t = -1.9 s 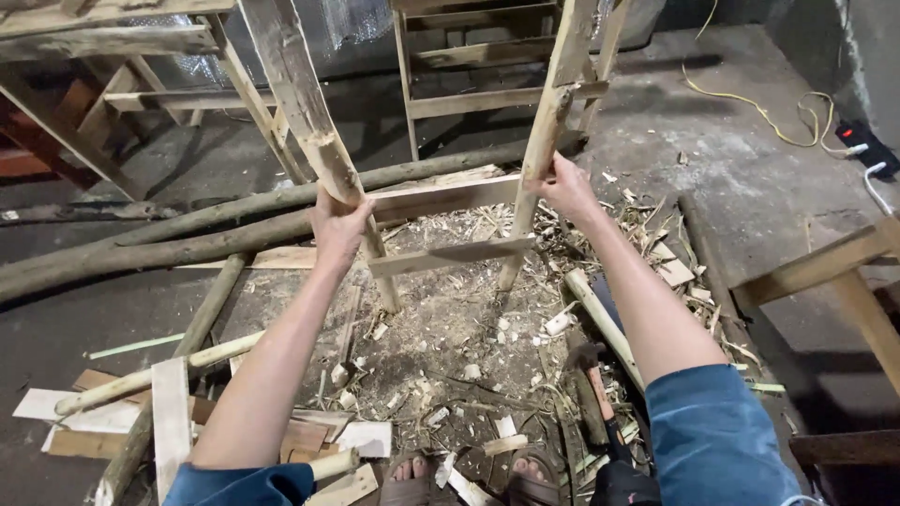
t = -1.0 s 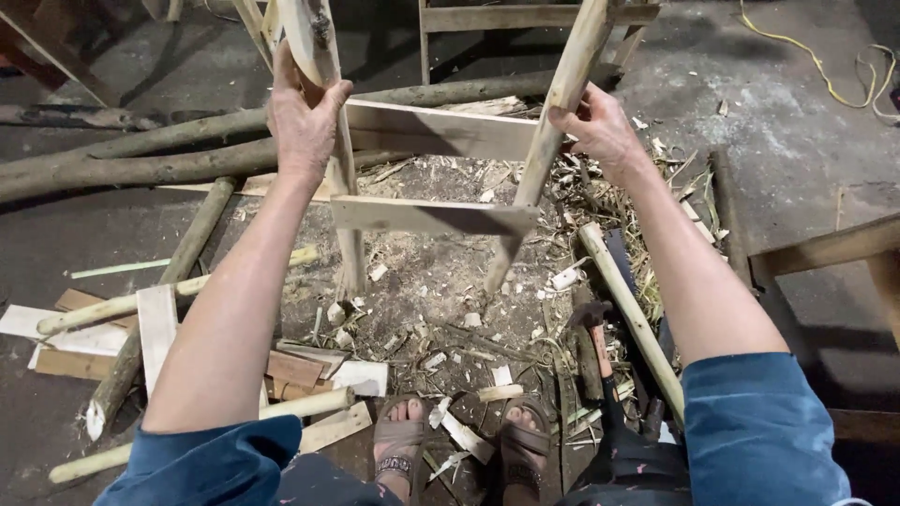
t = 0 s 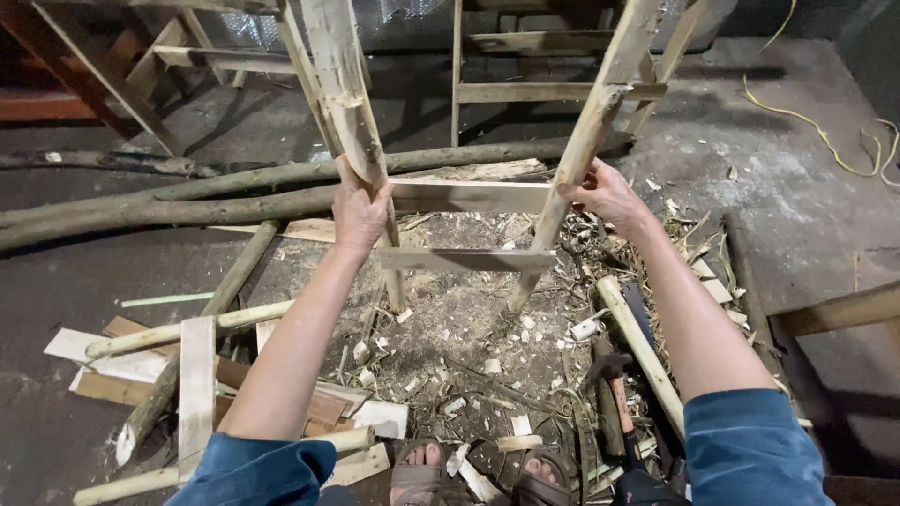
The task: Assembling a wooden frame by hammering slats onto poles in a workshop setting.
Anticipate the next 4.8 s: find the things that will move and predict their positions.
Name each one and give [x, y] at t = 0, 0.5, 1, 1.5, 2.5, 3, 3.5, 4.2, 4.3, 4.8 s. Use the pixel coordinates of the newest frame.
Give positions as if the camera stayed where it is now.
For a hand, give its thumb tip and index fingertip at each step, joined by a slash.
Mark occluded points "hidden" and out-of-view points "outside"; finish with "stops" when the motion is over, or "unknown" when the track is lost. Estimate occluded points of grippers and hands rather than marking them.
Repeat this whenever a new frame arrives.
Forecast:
short yellow-green pole frame with slats: [197, 394] [197, 394] [197, 394] [197, 394] [177, 384] [191, 393] [160, 362] [295, 277] [360, 281] [436, 284]
left hand: [390, 181]/[354, 152] [399, 208]/[357, 176] [393, 240]/[370, 208] [261, 412]/[234, 422] [184, 447]/[178, 448] [210, 455]/[186, 463] [149, 387]/[100, 404] [431, 338]/[423, 330] [487, 337]/[487, 337] [536, 358]/[511, 339]
right hand: [556, 194]/[566, 171] [543, 217]/[546, 181] [542, 214]/[548, 184] [546, 208]/[549, 179] [541, 204]/[548, 180] [547, 198]/[558, 171] [544, 193]/[553, 170] [542, 199]/[548, 176] [543, 201]/[548, 177] [543, 215]/[548, 187]

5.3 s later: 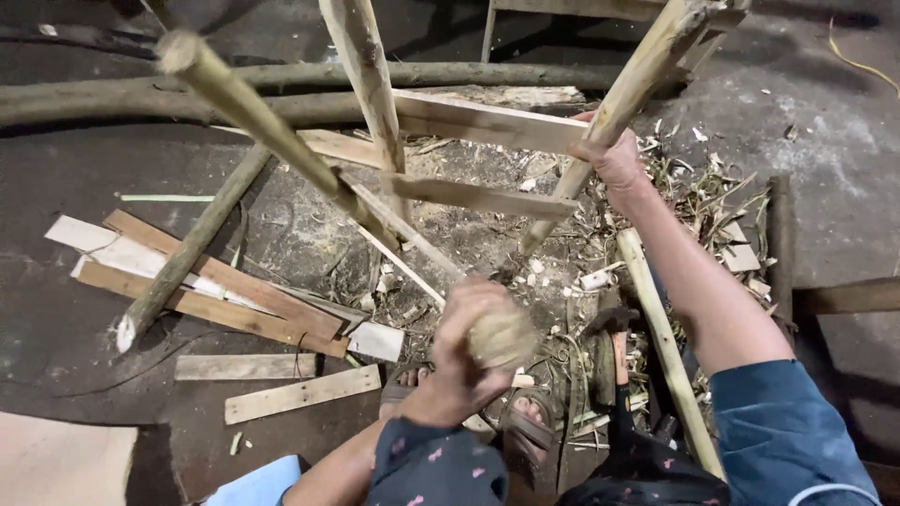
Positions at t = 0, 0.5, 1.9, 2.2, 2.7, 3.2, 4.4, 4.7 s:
tall pale pole frame with slats: [489, 124] [482, 120] [485, 124] [487, 120] [529, 97] [542, 87] [538, 89] [535, 90]
short yellow-green pole frame with slats: [405, 232] [331, 238] [483, 324] [483, 330] [485, 305] [475, 282] [477, 263] [474, 265]
left hand: [522, 338]/[492, 307] [162, 214]/[17, 213] [352, 220]/[331, 206] [378, 246]/[364, 237] [367, 207]/[351, 197] [368, 194]/[352, 185] [381, 165]/[362, 155] [383, 167]/[369, 163]
right hand: [566, 151]/[578, 121] [565, 148]/[584, 128] [564, 148]/[587, 125] [568, 145]/[584, 117] [606, 114]/[629, 93] [619, 106]/[636, 90] [611, 116]/[649, 86] [611, 112]/[662, 84]

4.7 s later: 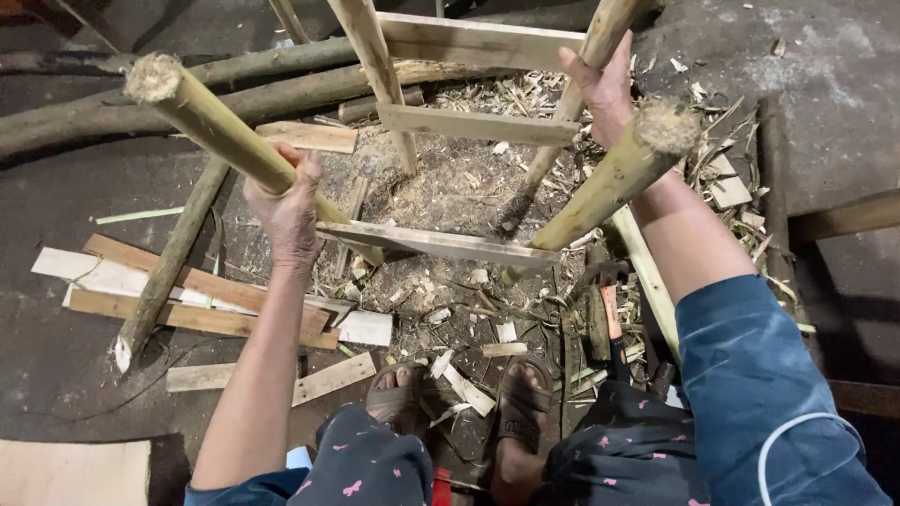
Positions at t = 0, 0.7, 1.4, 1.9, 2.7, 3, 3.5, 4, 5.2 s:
tall pale pole frame with slats: [478, 44] [477, 39] [478, 39] [476, 39] [474, 44] [476, 45] [479, 43] [482, 43] [454, 38]
short yellow-green pole frame with slats: [436, 243] [442, 243] [443, 242] [442, 252] [447, 252] [448, 258] [444, 255] [444, 253] [307, 153]
left hand: [315, 155]/[301, 153] [332, 178]/[320, 174] [341, 203]/[334, 191] [343, 212]/[323, 201] [353, 195]/[327, 178] [345, 195]/[310, 176] [338, 209]/[303, 194] [374, 223]/[305, 209] [392, 151]/[362, 133]
right hand: [560, 56]/[616, 15] [560, 55]/[596, 24] [555, 68]/[590, 41] [555, 71]/[582, 51] [553, 78]/[581, 49] [553, 77]/[579, 46] [554, 78]/[592, 45] [555, 77]/[583, 57] [531, 83]/[555, 53]

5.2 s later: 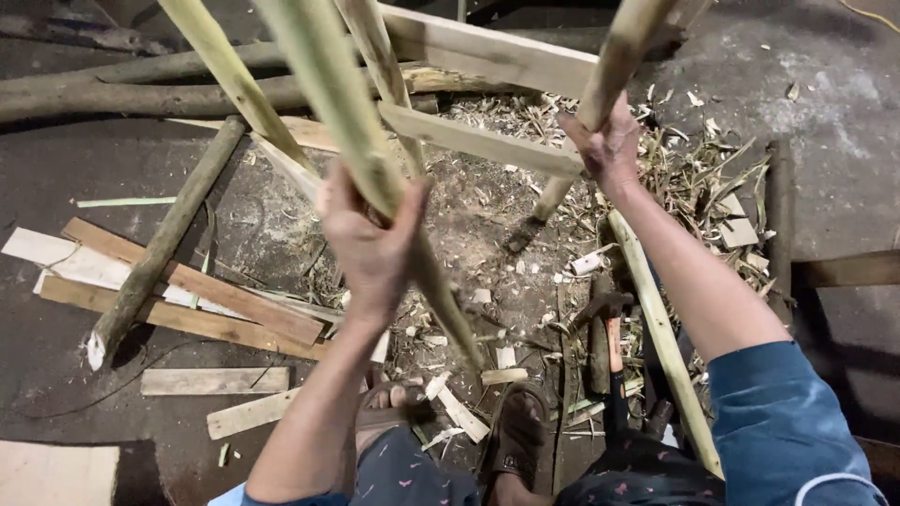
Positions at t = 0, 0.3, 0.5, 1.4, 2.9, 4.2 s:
tall pale pole frame with slats: [485, 56] [456, 25] [446, 10] [499, 128] [593, 266] [586, 254]
short yellow-green pole frame with slats: [330, 176] [284, 156] [267, 161] [283, 160] [302, 224] [375, 222]
left hand: [424, 181]/[391, 157] [350, 184]/[302, 137] [330, 191]/[288, 146] [299, 142]/[288, 128] [334, 243]/[260, 213] [397, 259]/[341, 202]
right hand: [561, 111]/[588, 81] [519, 95]/[543, 42] [498, 80]/[523, 33] [506, 120]/[528, 87] [619, 233]/[647, 203] [596, 250]/[616, 230]

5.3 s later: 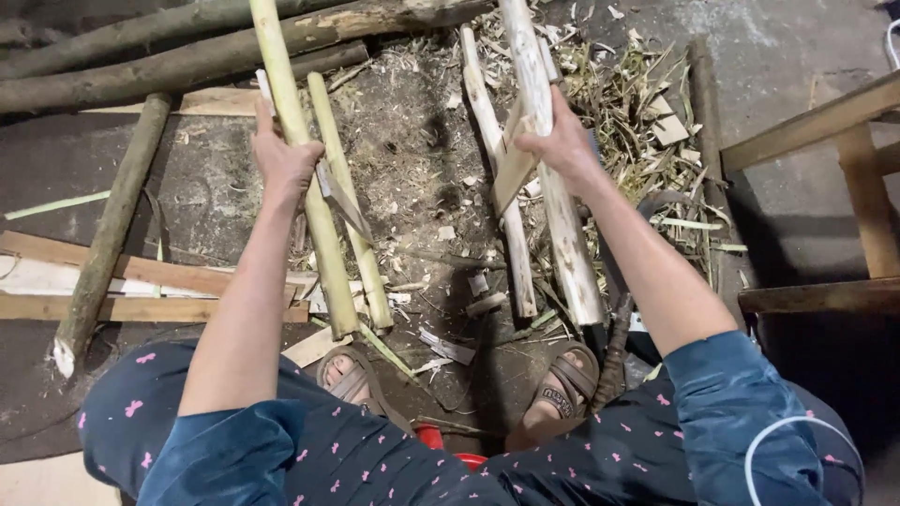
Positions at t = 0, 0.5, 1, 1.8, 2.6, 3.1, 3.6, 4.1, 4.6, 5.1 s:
left hand: [317, 151]/[254, 94] [324, 153]/[262, 94] [327, 154]/[267, 93] [350, 210]/[324, 175] [331, 205]/[316, 188] [322, 206]/[308, 182] [323, 210]/[308, 184] [329, 201]/[318, 188] [305, 186]/[314, 188] [311, 185]/[318, 192]
right hand: [514, 148]/[541, 81] [512, 132]/[545, 70] [518, 136]/[551, 69] [512, 141]/[541, 95] [518, 142]/[537, 106] [517, 140]/[533, 97] [530, 137]/[548, 91] [530, 136]/[548, 95] stops

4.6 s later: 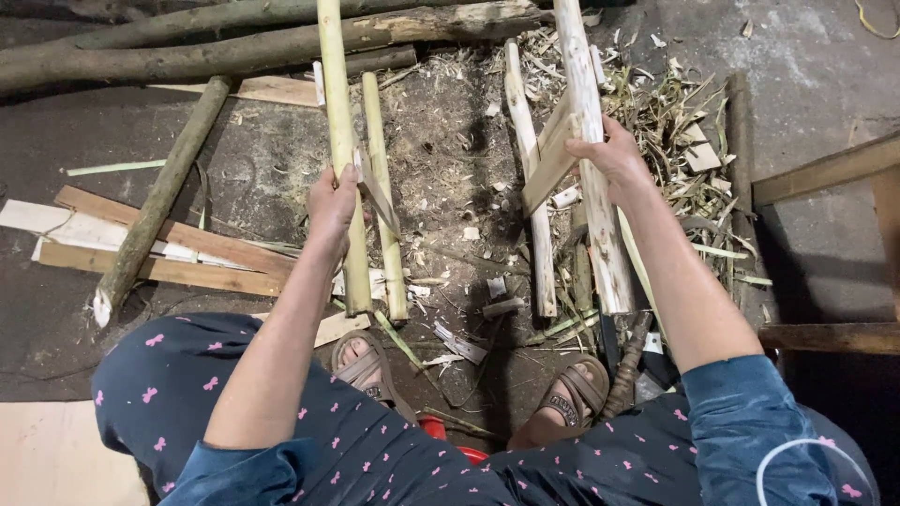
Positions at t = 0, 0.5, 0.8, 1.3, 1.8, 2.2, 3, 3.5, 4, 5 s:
tall pale pole frame with slats: [555, 129] [555, 129] [555, 128] [555, 126] [554, 126] [541, 126] [538, 138] [546, 129] [569, 115] [552, 122]
short yellow-green pole frame with slats: [345, 124] [346, 123] [347, 124] [347, 124] [350, 122] [361, 121] [356, 133] [318, 147] [341, 127] [355, 130]
left hand: [350, 169]/[357, 173] [356, 168]/[361, 176] [357, 168]/[362, 176] [354, 166]/[366, 176] [363, 166]/[349, 145] [368, 171]/[360, 143] [383, 210]/[368, 190] [340, 232]/[324, 246] [381, 215]/[376, 199] [402, 207]/[401, 207]
right hand: [566, 144]/[590, 115] [564, 146]/[588, 116] [561, 148]/[587, 117] [561, 147]/[583, 118] [556, 143]/[579, 112] [537, 155]/[561, 111] [543, 153]/[576, 108] [571, 144]/[592, 109] [613, 149]/[642, 119] [578, 164]/[597, 114]

